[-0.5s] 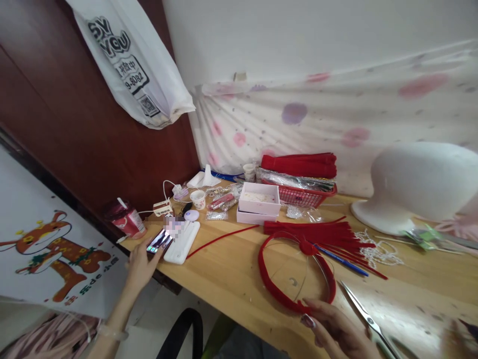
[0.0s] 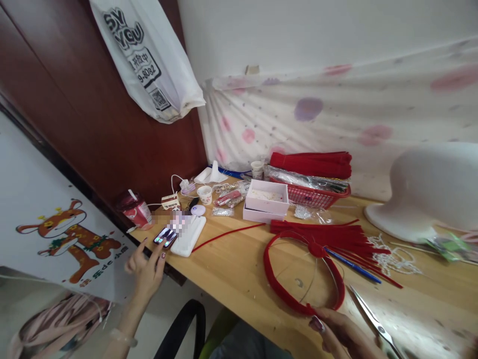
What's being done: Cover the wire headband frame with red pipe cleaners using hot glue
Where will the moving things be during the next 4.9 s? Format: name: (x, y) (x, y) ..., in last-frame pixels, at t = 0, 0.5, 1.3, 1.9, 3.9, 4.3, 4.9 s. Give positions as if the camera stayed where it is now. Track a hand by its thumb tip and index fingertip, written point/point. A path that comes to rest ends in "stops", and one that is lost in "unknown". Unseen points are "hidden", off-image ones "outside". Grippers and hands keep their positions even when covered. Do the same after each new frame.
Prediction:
left hand: (160, 254)/(163, 243) (173, 255)/(172, 251) (283, 303)/(289, 304) (294, 303)/(298, 305) (166, 222)/(170, 219) (176, 219)/(177, 217) (166, 227)/(167, 221)

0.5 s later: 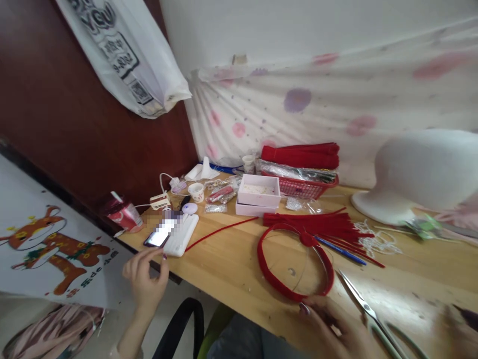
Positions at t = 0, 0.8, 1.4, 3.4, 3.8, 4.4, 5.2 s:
left hand: (164, 257)/(163, 253) (276, 291)/(282, 292) (286, 291)/(291, 292) (155, 223)/(160, 219) (166, 219)/(167, 216) (155, 228)/(156, 222) (279, 292)/(284, 289)

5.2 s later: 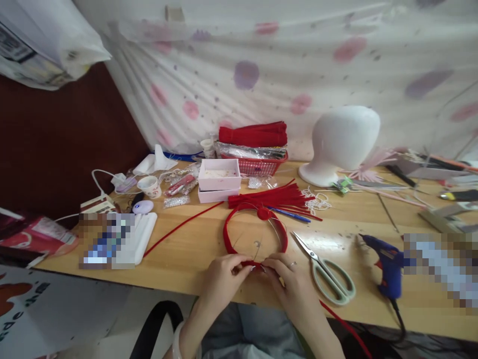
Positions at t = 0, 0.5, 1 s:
single red pipe cleaner: (329, 310) (324, 301) (315, 302)
left hand: (248, 265)/(252, 261) (251, 260)/(259, 262) (103, 270)/(98, 262)

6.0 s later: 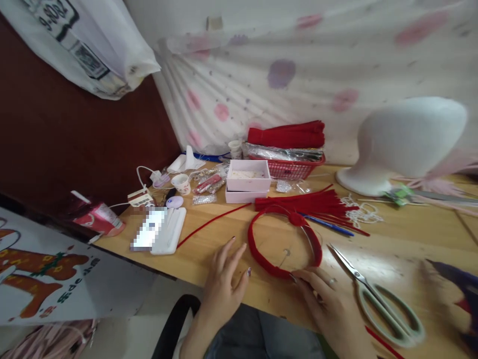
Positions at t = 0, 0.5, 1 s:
single red pipe cleaner: (373, 335) (264, 288) (277, 335)
left hand: (241, 269)/(245, 247) (266, 287)/(268, 288) (263, 268)/(262, 269)
right hand: (300, 276)/(292, 276) (284, 302)/(276, 300) (460, 305)/outside

